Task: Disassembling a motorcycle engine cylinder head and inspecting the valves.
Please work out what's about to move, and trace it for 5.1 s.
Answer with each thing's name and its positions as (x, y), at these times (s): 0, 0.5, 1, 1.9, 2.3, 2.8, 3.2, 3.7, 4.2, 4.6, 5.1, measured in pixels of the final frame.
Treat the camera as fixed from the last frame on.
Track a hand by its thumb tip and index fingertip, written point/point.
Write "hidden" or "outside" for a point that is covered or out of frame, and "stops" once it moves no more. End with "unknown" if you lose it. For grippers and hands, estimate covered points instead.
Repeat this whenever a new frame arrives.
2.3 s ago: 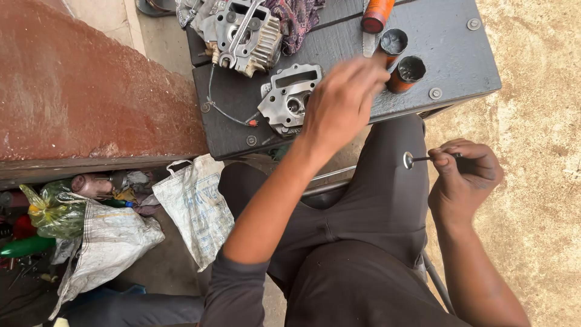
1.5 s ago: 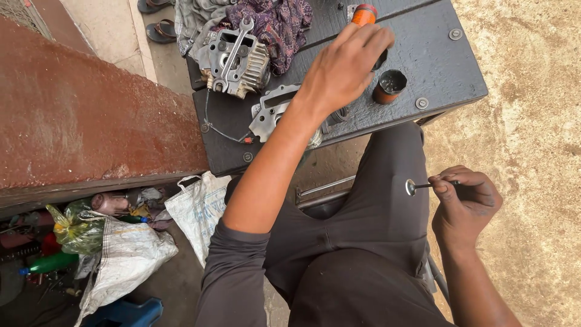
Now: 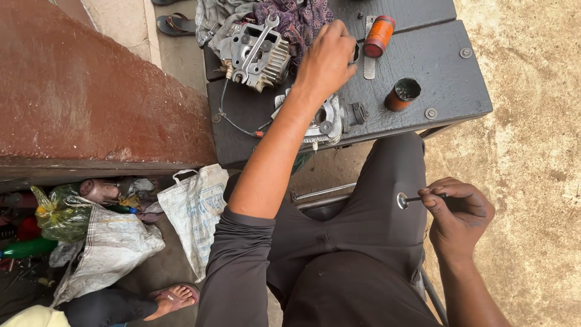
larger engine valve: (416, 199) (411, 162) (384, 173) (348, 196) (348, 195) (340, 201) (358, 179) (347, 168) (357, 169) (360, 172) (364, 177)
open orange tin of grey grinding paste: (353, 55) (340, 69) stops
left hand: (354, 67)/(346, 58) (369, 92)/(355, 48) (353, 190)/(318, 150) (355, 231)/(280, 127) (342, 241)/(270, 135) (341, 239)/(269, 127) (295, 260)/(314, 152) (308, 269)/(324, 170) (338, 271)/(330, 175) (348, 269)/(333, 173) (355, 268)/(342, 175)
right hand: (425, 196)/(435, 195) (430, 159)/(435, 156) (411, 167)/(414, 162) (381, 200)/(381, 198) (386, 203)/(387, 203) (371, 206)/(373, 211) (390, 181)/(390, 170) (376, 168)/(381, 159) (379, 178)/(391, 163) (377, 184)/(392, 168) (375, 195)/(396, 176)

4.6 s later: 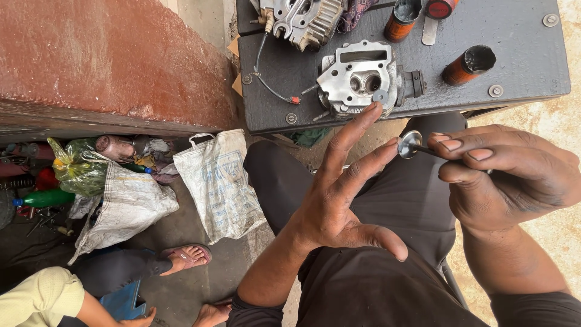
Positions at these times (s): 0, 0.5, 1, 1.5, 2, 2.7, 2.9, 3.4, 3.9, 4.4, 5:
larger engine valve: (425, 150) (430, 156) (436, 161) (441, 161) (442, 162) (439, 156) (437, 156) (419, 164) (422, 167) (427, 169) (414, 168)
left hand: (398, 259)/(390, 148) (404, 258)/(400, 152) (407, 256)/(404, 156) (411, 254)/(407, 159) (415, 252)/(406, 160) (413, 249)/(405, 172) (396, 258)/(388, 166) (385, 256)/(386, 163) (399, 251)/(389, 165) (405, 250)/(392, 167) (391, 256)/(383, 167)
right hand: (449, 165)/(470, 147) (443, 178)/(475, 157) (446, 182)/(492, 155) (444, 183)/(496, 153) (438, 174)/(497, 147) (437, 163)/(503, 144) (445, 171)/(497, 144) (458, 179)/(470, 160) (444, 188)/(473, 166) (447, 192)/(478, 168) (461, 184)/(477, 169)

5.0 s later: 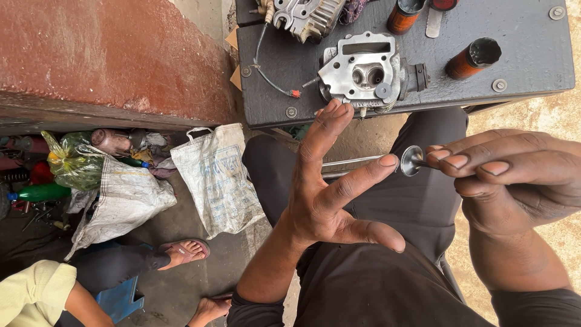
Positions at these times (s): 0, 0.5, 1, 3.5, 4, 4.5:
left hand: (396, 253)/(389, 162) (403, 241)/(395, 168) (399, 233)/(388, 164) (329, 220)/(323, 179) (330, 210)/(321, 173) (328, 207)/(322, 172)

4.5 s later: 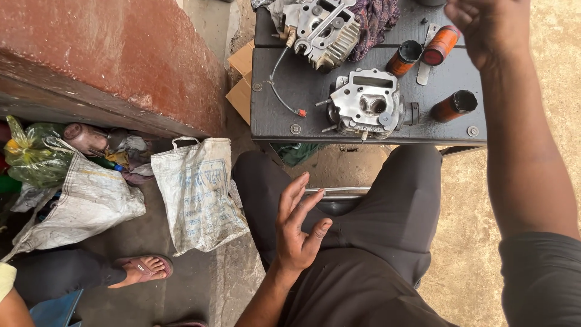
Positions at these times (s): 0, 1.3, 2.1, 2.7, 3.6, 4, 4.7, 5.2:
larger engine valve: hidden (378, 94) (377, 110) (378, 115) stops
smaller engine valve: (384, 119) (384, 119) (384, 119) (385, 125) (371, 179) (371, 182) (398, 171) (402, 173)
left hand: (330, 223)/(324, 192) (339, 227)/(330, 192) (344, 227)/(335, 193) (347, 225)/(336, 192) (351, 189)/(323, 143) (349, 188)/(321, 137) (358, 235)/(373, 170) (383, 250)/(376, 176)
right hand: outside (382, 109)/(384, 91) (373, 154)/(379, 107) (382, 145)/(386, 119) (359, 196)/(362, 170) (374, 200)/(376, 166) (421, 180)/(427, 154) (420, 182)/(424, 160)

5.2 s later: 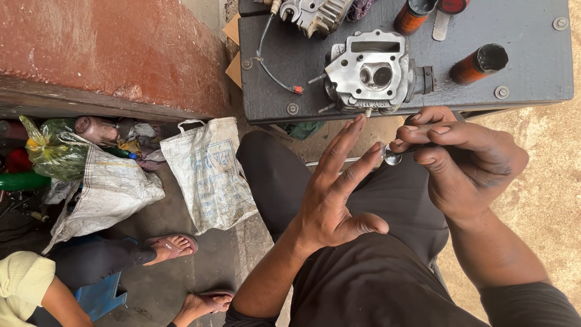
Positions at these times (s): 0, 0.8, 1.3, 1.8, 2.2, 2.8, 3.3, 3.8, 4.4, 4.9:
smaller engine valve: (396, 154) (405, 159) (407, 159) (412, 160) (413, 160) (416, 159) stops
left hand: (383, 234)/(376, 151) (396, 232)/(386, 156) (401, 230)/(390, 161) (404, 225)/(391, 160) (402, 217)/(391, 158) (390, 190)/(389, 162) (405, 213)/(388, 158) (396, 200)/(396, 169) (389, 175)/(394, 164) (397, 175)/(396, 157)
right hand: (427, 157)/(432, 131) (424, 164)/(443, 140) (421, 168)/(450, 142) (420, 172)/(451, 141) (418, 176)/(452, 142) (418, 177)/(454, 139) (429, 147)/(463, 140) (433, 166)/(458, 138) (432, 161)/(459, 136) (440, 160)/(464, 138)

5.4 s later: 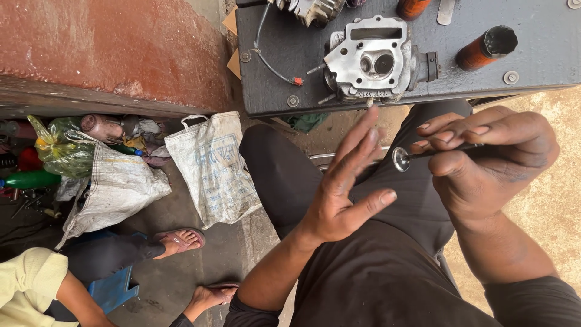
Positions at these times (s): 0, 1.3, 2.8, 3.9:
smaller engine valve: (418, 156) (415, 164) (404, 172) (408, 170)
left hand: (394, 202)/(370, 143) (379, 220)/(382, 172) (383, 217)/(384, 158) (368, 169)/(393, 160)
right hand: (443, 161)/(475, 134) (456, 173)/(495, 145) (439, 173)/(471, 163) (453, 178)/(473, 156)

